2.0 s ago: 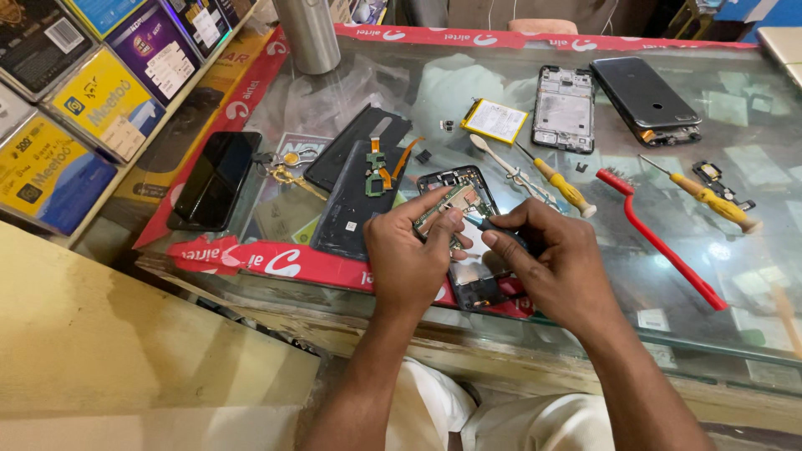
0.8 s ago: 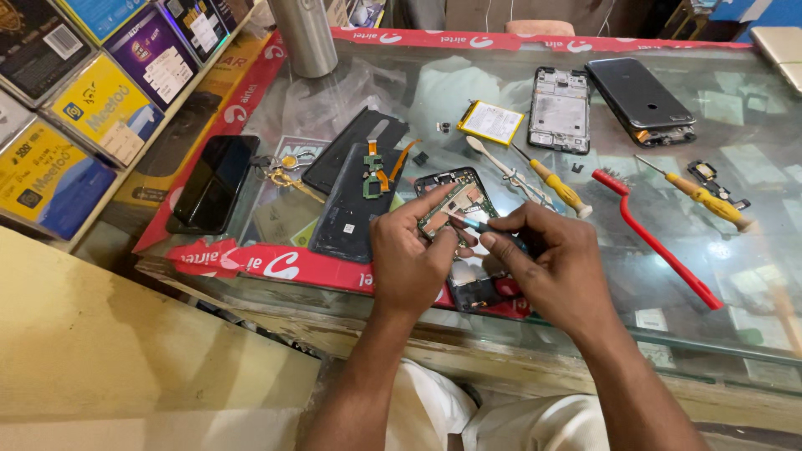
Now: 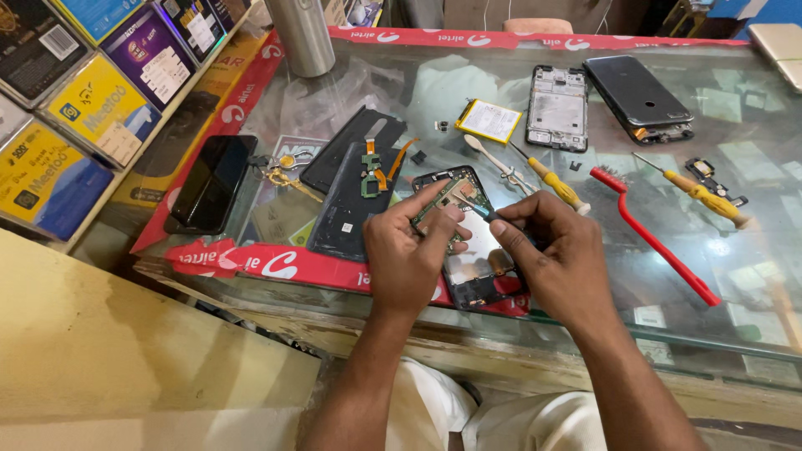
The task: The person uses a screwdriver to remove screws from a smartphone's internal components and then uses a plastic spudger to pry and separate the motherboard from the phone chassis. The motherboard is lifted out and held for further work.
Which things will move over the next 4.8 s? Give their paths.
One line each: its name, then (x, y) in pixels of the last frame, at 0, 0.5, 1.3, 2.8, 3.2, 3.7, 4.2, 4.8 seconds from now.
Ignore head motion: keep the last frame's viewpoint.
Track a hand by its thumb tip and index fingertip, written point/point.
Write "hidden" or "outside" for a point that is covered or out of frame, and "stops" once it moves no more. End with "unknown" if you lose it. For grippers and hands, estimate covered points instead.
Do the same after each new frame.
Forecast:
blue-and-black handled pry tool: (495, 219) (493, 223) (493, 223) (491, 227) (489, 229) stops
right hand: (496, 226)/(503, 226) (494, 230)/(501, 229) (497, 230)/(501, 230) (492, 233)/(495, 233) (490, 236)/(494, 234) (490, 236)/(492, 232) (485, 239)/(490, 232) (484, 241)/(489, 231)

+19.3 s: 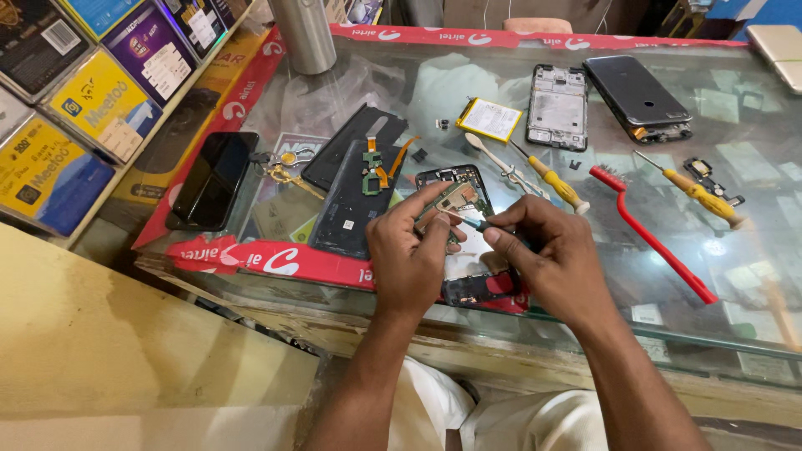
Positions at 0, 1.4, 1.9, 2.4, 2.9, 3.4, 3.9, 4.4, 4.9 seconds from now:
left hand: (442, 214)/(452, 183) (459, 207)/(455, 176) (458, 209)/(453, 178) (453, 209)/(451, 182) stops

